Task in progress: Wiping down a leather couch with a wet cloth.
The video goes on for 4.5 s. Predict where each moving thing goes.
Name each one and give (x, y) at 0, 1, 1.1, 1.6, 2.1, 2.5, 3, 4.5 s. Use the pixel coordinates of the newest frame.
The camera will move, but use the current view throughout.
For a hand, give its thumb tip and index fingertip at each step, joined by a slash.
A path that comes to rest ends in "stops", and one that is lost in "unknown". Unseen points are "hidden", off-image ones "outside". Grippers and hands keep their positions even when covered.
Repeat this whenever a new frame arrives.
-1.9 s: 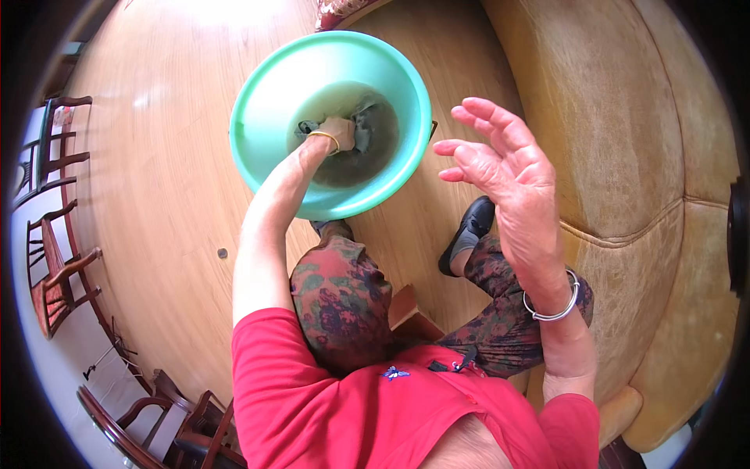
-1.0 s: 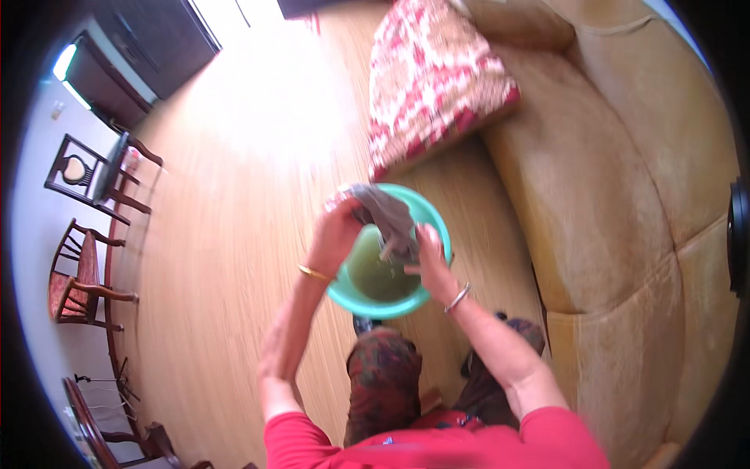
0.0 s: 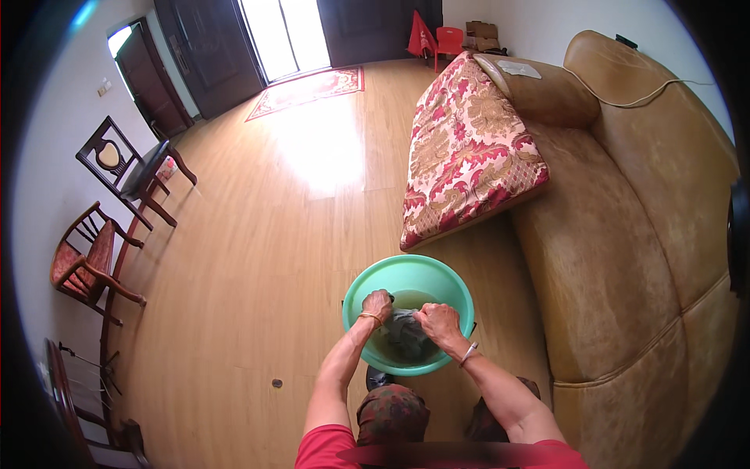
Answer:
gray cloth: (404, 329) (426, 280) (420, 277) (423, 331) (423, 337) (421, 320) (432, 296) (410, 310)
left hand: (386, 298)/(384, 302) (392, 261)/(408, 257) (386, 248)/(401, 244) (424, 317)/(432, 286) (411, 333)/(412, 333) (419, 309)/(418, 301) (436, 289)/(437, 274) (418, 295)/(415, 293)
right hand: (415, 313)/(424, 316) (421, 321)/(422, 305) (425, 321)/(428, 314) (422, 314)/(427, 311) (436, 315)/(445, 295) (439, 298)/(444, 299) (438, 291)/(426, 290) (411, 334)/(421, 325)

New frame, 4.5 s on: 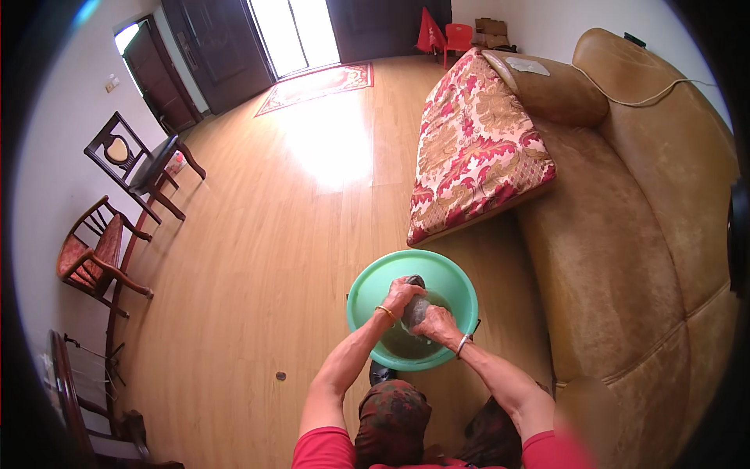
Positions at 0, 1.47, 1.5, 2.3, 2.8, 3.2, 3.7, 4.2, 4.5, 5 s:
gray cloth: (415, 306) (413, 301) (413, 301) (432, 286) (434, 301) (430, 307) (419, 314) (427, 275) (446, 297) (482, 311)
left hand: (424, 291)/(421, 289) (423, 266)/(419, 278) (425, 270)/(420, 280) (399, 243)/(408, 252) (450, 267)/(442, 266) (442, 283)/(434, 286) (429, 288)/(419, 292) (406, 247)/(409, 255) (431, 251)/(451, 258) (479, 275)/(488, 274)
right hand: (415, 330)/(426, 321) (418, 316)/(426, 308) (418, 317)/(425, 309) (449, 278)/(420, 288) (421, 308)/(425, 292) (421, 308)/(422, 306) (419, 323)/(429, 307) (448, 283)/(448, 274) (459, 301)/(453, 298) (477, 314)/(465, 305)

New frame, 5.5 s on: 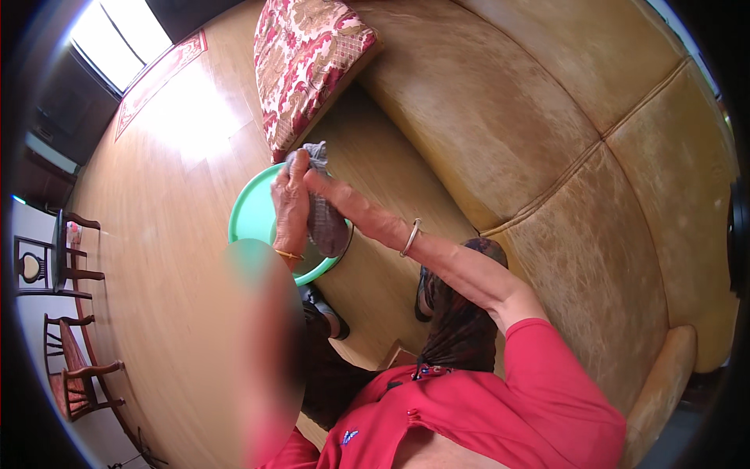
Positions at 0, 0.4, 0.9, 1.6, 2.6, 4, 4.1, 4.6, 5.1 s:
gray cloth: (325, 205) (317, 178) (373, 126) (522, 124) (517, 125) (521, 96) (526, 95) (549, 108) (538, 114)
green plastic bucket: (289, 225) (289, 225) (289, 225) (283, 227) (229, 221) (215, 258) stops
small wooden stool: (401, 356) (401, 356) (401, 356) (401, 356) (401, 356) (401, 356) (401, 356) (372, 363) hidden
left hand: (300, 153)/(310, 163) (277, 150)/(291, 158) (272, 194)/(257, 179) (233, 251)/(229, 247) (198, 262)/(195, 266) (351, 366)/(357, 376) (370, 373)/(376, 383) (418, 364)/(415, 351) (397, 335)/(400, 327)
right hand: (321, 164)/(299, 179) (311, 163)/(309, 170) (391, 99)/(384, 100) (531, 130)/(539, 133) (537, 128)/(539, 116) (533, 89)/(533, 89) (535, 88)/(533, 88) (559, 108)/(554, 103) (545, 110)/(543, 109)

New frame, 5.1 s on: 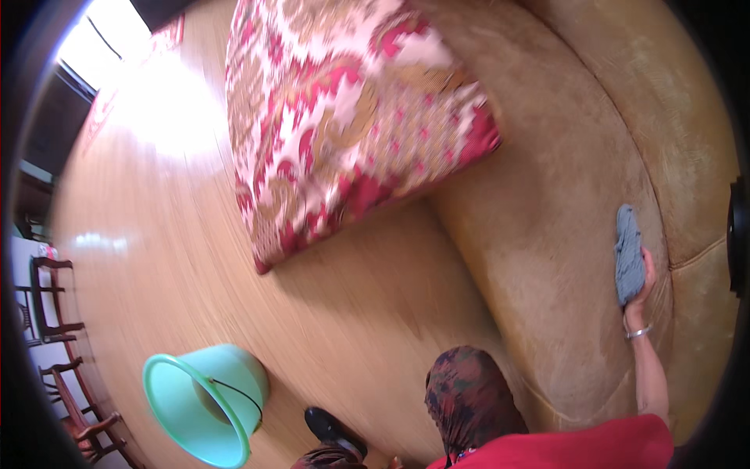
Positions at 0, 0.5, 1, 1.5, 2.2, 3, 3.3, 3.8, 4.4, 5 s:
gray cloth: (628, 254) (608, 263) (613, 266) (610, 251) (607, 246) (610, 247) (611, 245) (617, 251) (625, 254) (625, 254)
red and gold floral cushion: (346, 117) (346, 117) (346, 117) (346, 117) (292, 69) (187, 119) (181, 130) (186, 128) (188, 132) (180, 139)
left hand: (411, 443)/(414, 432) (409, 384)/(410, 372) (347, 344)/(352, 332) (270, 387)/(270, 380) (426, 106)/(453, 84) (87, 116)/(81, 106) (77, 127)/(69, 126) (75, 134)/(67, 132) (85, 139)/(76, 137) (73, 143)/(68, 143)
right hand: (640, 256)/(634, 245) (627, 266)/(622, 256) (630, 268)/(625, 257) (628, 252)/(624, 241) (626, 248)/(623, 235) (626, 247)/(622, 237) (628, 246)/(623, 234) (636, 243)/(644, 230) (223, 90)/(230, 96) (269, 76)/(267, 80)

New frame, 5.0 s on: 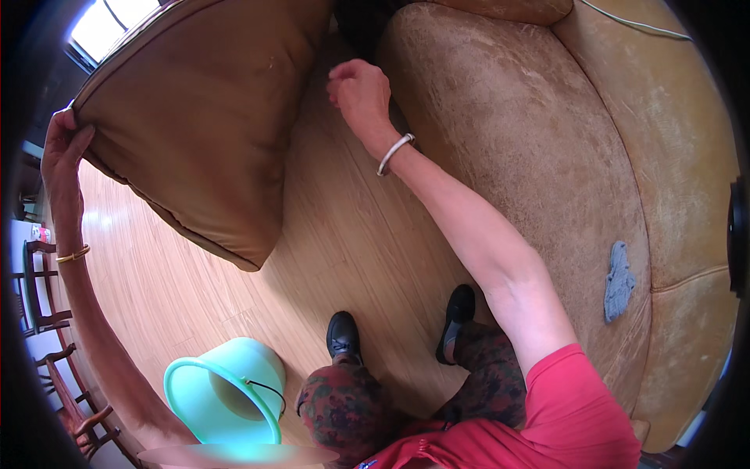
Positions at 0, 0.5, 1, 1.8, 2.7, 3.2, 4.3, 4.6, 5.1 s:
red and gold floral cushion: (205, 123) (208, 122) (194, 134) (198, 116) (196, 111) (242, 110) (323, 93) (325, 87) (322, 80)
left hand: (84, 126)/(78, 127) (84, 132)/(76, 129) (85, 127)/(81, 118) (86, 143)/(75, 138) (85, 149)/(72, 144) (130, 175)/(116, 170) (284, 134)/(292, 128) (292, 126)/(302, 123) (266, 129)/(277, 130)
right hand: (331, 76)/(328, 79) (335, 65)/(333, 73) (275, 143)/(281, 158) (344, 132)/(345, 131) (242, 47)/outside (341, 73)/(329, 101) (402, 73)/(426, 72) (381, 188)/(364, 153) (364, 139)/(390, 127)

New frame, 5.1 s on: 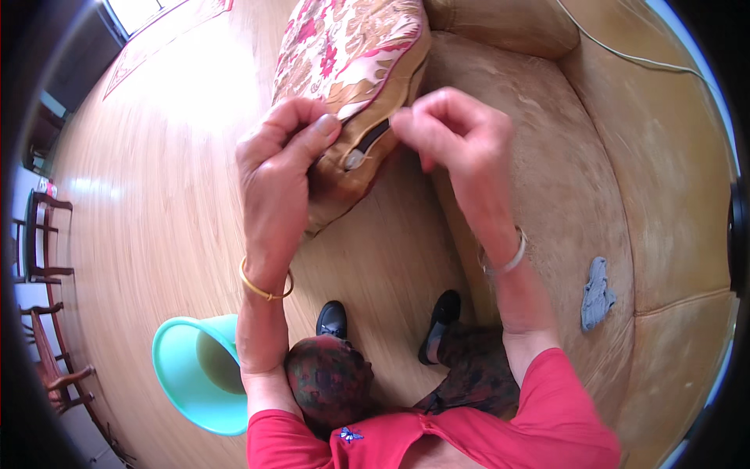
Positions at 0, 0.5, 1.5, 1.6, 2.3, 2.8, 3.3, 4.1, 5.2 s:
red and gold floral cushion: (349, 94) (375, 85) (400, 123) (397, 125) (377, 148) (369, 154) (362, 151) (381, 140) (360, 127)
left hand: (326, 119)/(332, 121) (379, 113)/(342, 80) (450, 188)/(457, 159) (451, 195)/(458, 168) (344, 236)/(366, 255) (328, 203)/(328, 204) (354, 242)/(366, 249) (381, 141)/(360, 124) (345, 110)/(347, 107)
right hand: (387, 134)/(403, 131) (399, 91)/(384, 115) (472, 118)/(461, 135) (471, 122)/(463, 140) (471, 125)/(468, 129) (479, 124)/(474, 128) (477, 120)/(469, 127) (458, 142)/(427, 135) (403, 124)/(374, 120)

